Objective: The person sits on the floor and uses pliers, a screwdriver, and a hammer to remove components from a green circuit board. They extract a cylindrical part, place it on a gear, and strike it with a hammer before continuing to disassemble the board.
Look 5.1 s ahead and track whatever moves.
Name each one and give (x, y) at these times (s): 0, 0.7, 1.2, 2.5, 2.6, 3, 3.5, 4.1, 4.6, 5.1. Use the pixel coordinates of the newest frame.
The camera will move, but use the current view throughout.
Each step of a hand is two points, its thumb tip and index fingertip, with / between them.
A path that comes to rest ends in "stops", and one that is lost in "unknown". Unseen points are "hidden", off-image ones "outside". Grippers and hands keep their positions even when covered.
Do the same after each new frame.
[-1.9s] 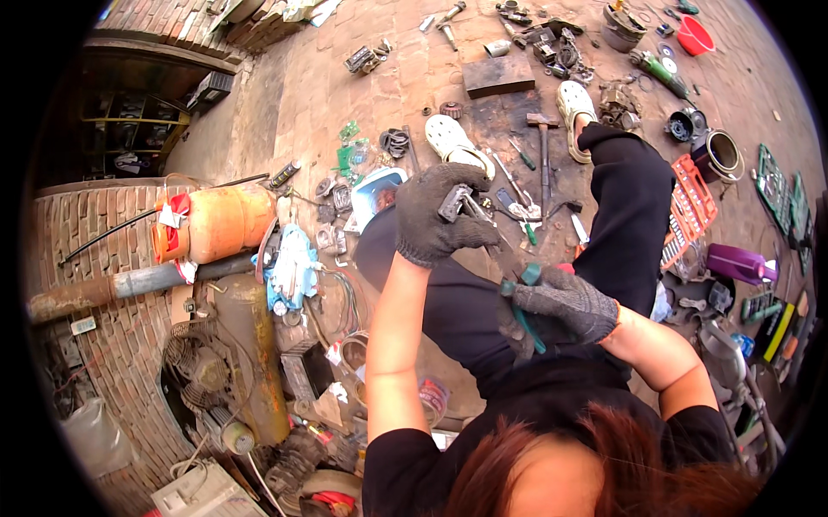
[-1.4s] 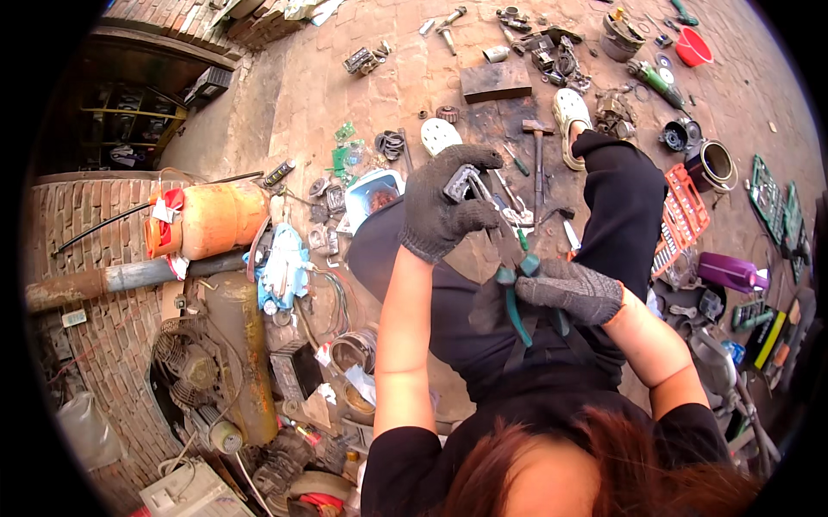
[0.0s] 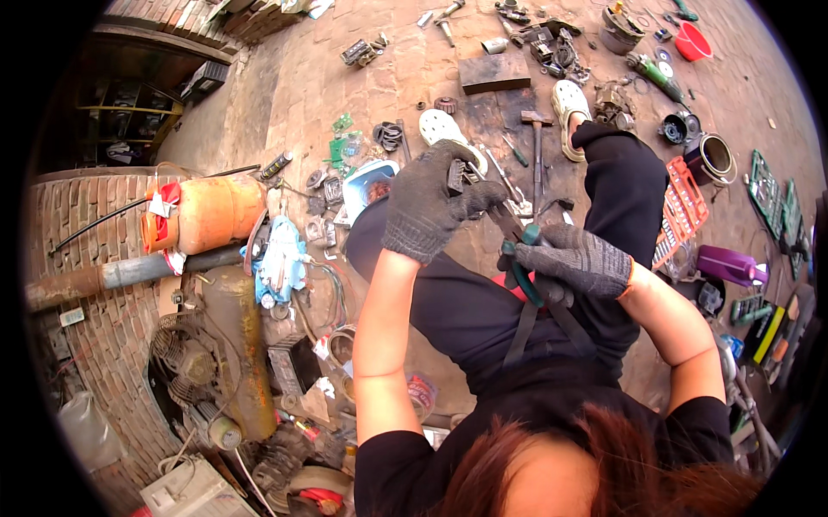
green circuit board with metal connector block: (458, 177) (454, 179) (446, 173) (466, 178) (468, 177) (454, 210) (454, 211) (464, 200) (465, 196) (469, 207)
long-nose pliers with teal handles: (517, 235) (503, 245) (520, 221) (535, 237) (536, 236) (533, 261) (537, 252) (543, 251) stops
left hand: (503, 193)/(467, 168) (503, 191)/(470, 156) (493, 176)/(472, 145) (494, 192)/(476, 149) (495, 193)/(478, 148) (375, 167)/(489, 166) (410, 165)/(489, 182) (483, 239)/(482, 176) (484, 234)/(480, 175) (513, 242)/(488, 206)
right hand: (521, 256)/(512, 269) (494, 262)/(495, 285) (510, 246)/(488, 250) (540, 264)/(541, 281) (539, 262)/(543, 281) (544, 295)/(532, 291) (544, 279)/(552, 291) (553, 279)/(563, 288) (552, 274)/(566, 284) (551, 270)/(562, 254)

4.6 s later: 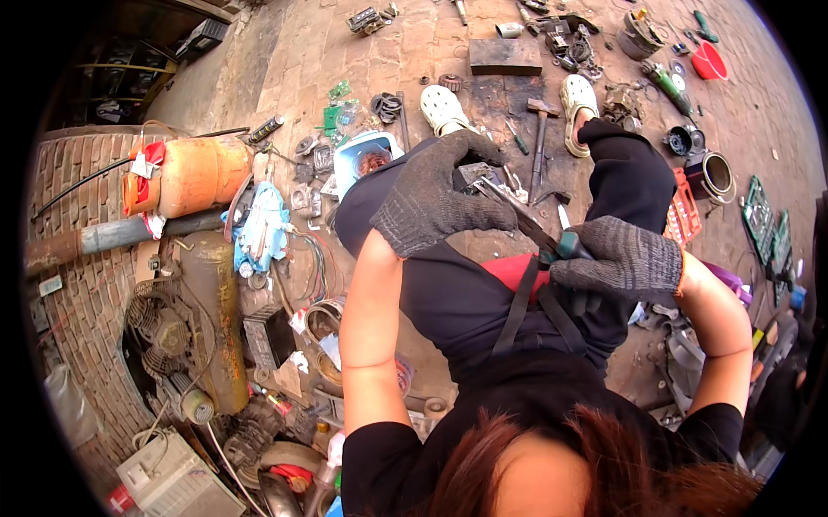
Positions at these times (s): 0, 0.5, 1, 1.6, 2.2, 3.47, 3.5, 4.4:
green circuit board with metal connector block: (474, 178) (476, 191) (475, 196) (474, 213) (480, 208) (477, 207) (479, 207) (485, 214)
left hand: (489, 221)/(493, 158) (520, 234)/(496, 192) (514, 234)/(491, 198) (510, 252)/(505, 227) (518, 244)/(504, 230) (518, 246)/(494, 204) (519, 247)/(494, 204) (520, 253)/(493, 210)
right hand: (560, 272)/(570, 283) (555, 266)/(566, 251) (549, 269)/(559, 251) (548, 282)/(557, 263) (570, 286)/(539, 277) (552, 273)/(566, 261) (553, 272)/(566, 256) (536, 277)/(547, 259)

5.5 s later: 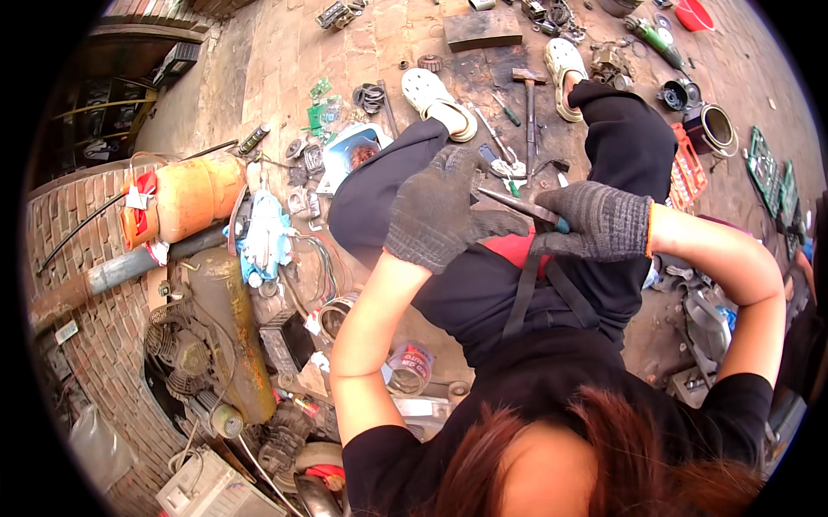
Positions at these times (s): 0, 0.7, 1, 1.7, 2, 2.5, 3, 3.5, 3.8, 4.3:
green circuit board with metal connector block: (475, 189) (431, 159) (432, 165) (446, 193) (449, 189) (454, 197) (451, 188) (454, 194) (454, 206) (455, 159)
long-nose pliers with teal handles: (547, 218) (518, 217) (530, 216) (547, 217) (540, 213) (542, 218) (532, 206) (537, 215) (532, 246) (527, 237)
left hand: (519, 223)/(482, 160) (475, 169)/(459, 144) (484, 193)/(465, 153) (485, 233)/(484, 194) (492, 222)/(487, 195) (497, 232)/(492, 207) (477, 203)/(465, 184) (483, 220)/(474, 198) (488, 223)/(481, 202) (500, 171)/(483, 151)
right hand: (540, 252)/(553, 224) (555, 276)/(529, 247) (574, 265)/(547, 243) (602, 264)/(594, 238) (576, 247)/(573, 224) (566, 239)/(569, 237) (546, 234)/(563, 216) (547, 238)/(562, 230) (545, 262)/(549, 277) (532, 263)/(519, 256)

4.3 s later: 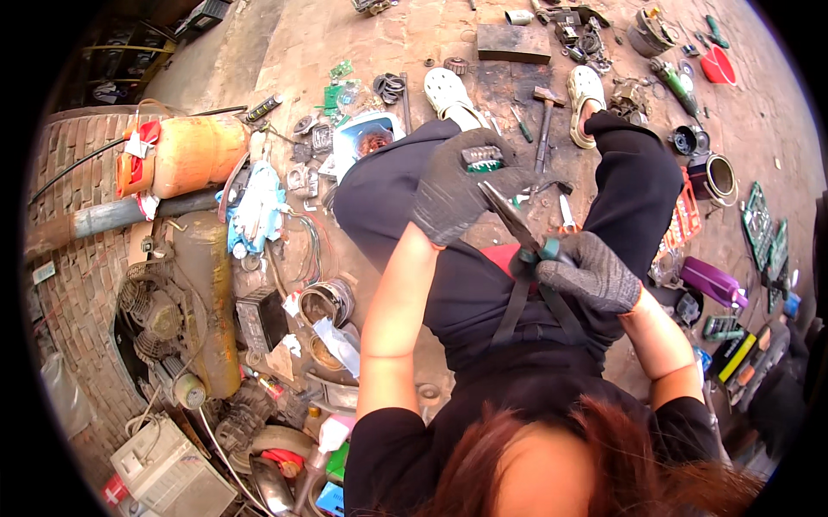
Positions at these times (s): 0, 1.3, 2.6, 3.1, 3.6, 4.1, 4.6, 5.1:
green circuit board with metal connector block: (483, 160) (467, 204) (460, 205) (477, 207) (471, 204) (488, 220) (484, 226) (468, 217)
long-nose pliers with teal handles: (536, 248) (561, 165) (510, 138) (529, 167) (536, 184) (548, 191) (563, 203) (557, 231)
left hand: (524, 181)/(510, 158) (476, 191)/(498, 147) (427, 141)/(481, 147) (478, 193)/(502, 162) (513, 219)/(494, 179) (518, 236)/(515, 200) (508, 245)/(508, 215) (508, 238)/(500, 191)
right hand: (538, 274)/(525, 266) (590, 194)/(585, 157) (589, 119)/(570, 83) (630, 131)/(560, 86) (615, 179)/(587, 119) (603, 189)/(593, 142) (595, 222)/(607, 179) (577, 262)/(561, 246)

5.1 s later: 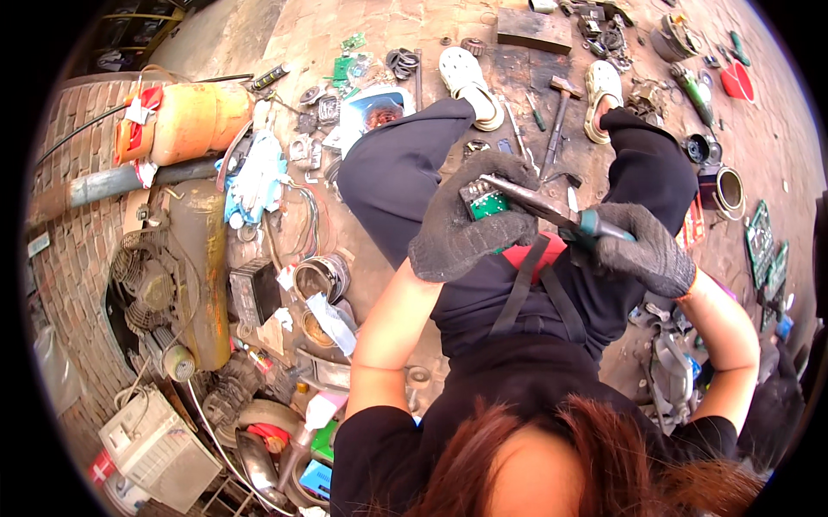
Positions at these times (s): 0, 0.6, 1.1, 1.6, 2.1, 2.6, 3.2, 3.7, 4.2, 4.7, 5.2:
green circuit board with metal connector block: (484, 200) (490, 196) (483, 197) (490, 197) (486, 183) (488, 177) (502, 174) (496, 192) (498, 196) (502, 193) (499, 174)
long-nose pliers with teal handles: (573, 224) (590, 251) (587, 250) (578, 234) (569, 221) (567, 224) (572, 239) (574, 235) (578, 248) (578, 248) (565, 238)
left hand: (524, 226)/(519, 176) (528, 228)/(532, 162) (500, 212)/(523, 166) (488, 211)/(513, 178) (486, 201)/(502, 171) (525, 211)/(517, 159) (533, 226)/(533, 157) (529, 233)/(531, 198) (522, 246)/(529, 214) (516, 250)/(527, 198) (537, 231)/(522, 168)
right hand: (593, 258)/(574, 240) (616, 295)/(602, 265) (615, 294)/(604, 260) (604, 268)/(596, 232) (592, 251)/(589, 224) (580, 250)/(577, 231) (581, 274)/(582, 244) (588, 257)/(586, 235) (619, 309)/(611, 303) (604, 286)/(589, 275) (568, 273)/(588, 265)

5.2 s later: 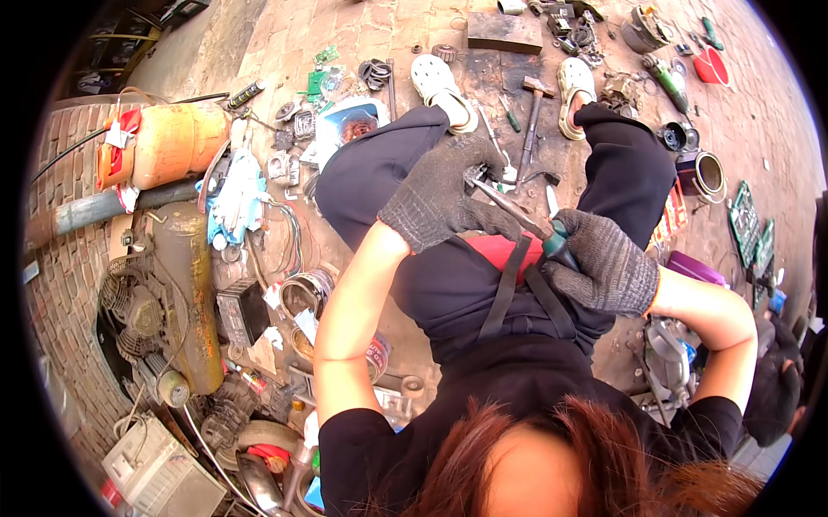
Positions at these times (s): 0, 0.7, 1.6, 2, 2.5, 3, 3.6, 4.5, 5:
green circuit board with metal connector block: (475, 178) (464, 191) (506, 228) (513, 247) (509, 264) (514, 273) (507, 216) (512, 174) (498, 98)
long-nose pliers with teal handles: (546, 237) (568, 213) hidden hidden hidden hidden hidden hidden (505, 81)
left hand: (516, 233)/(498, 171) (379, 133)/(498, 137) (423, 168)/(536, 181) (486, 191)/(538, 198) (537, 248)/(540, 213) (539, 261)/(541, 213) (530, 204)/(530, 167) (554, 182)/(512, 112) (388, 16)/(386, 15)
right hand: (551, 271)/(570, 262) (562, 257)/(556, 225) (539, 179)/(538, 165) (528, 263)/(523, 206) (530, 278)/(522, 238) (530, 281)/(525, 241) (530, 250)/(561, 170) (503, 195)/(515, 139) (489, 103)/(500, 91)

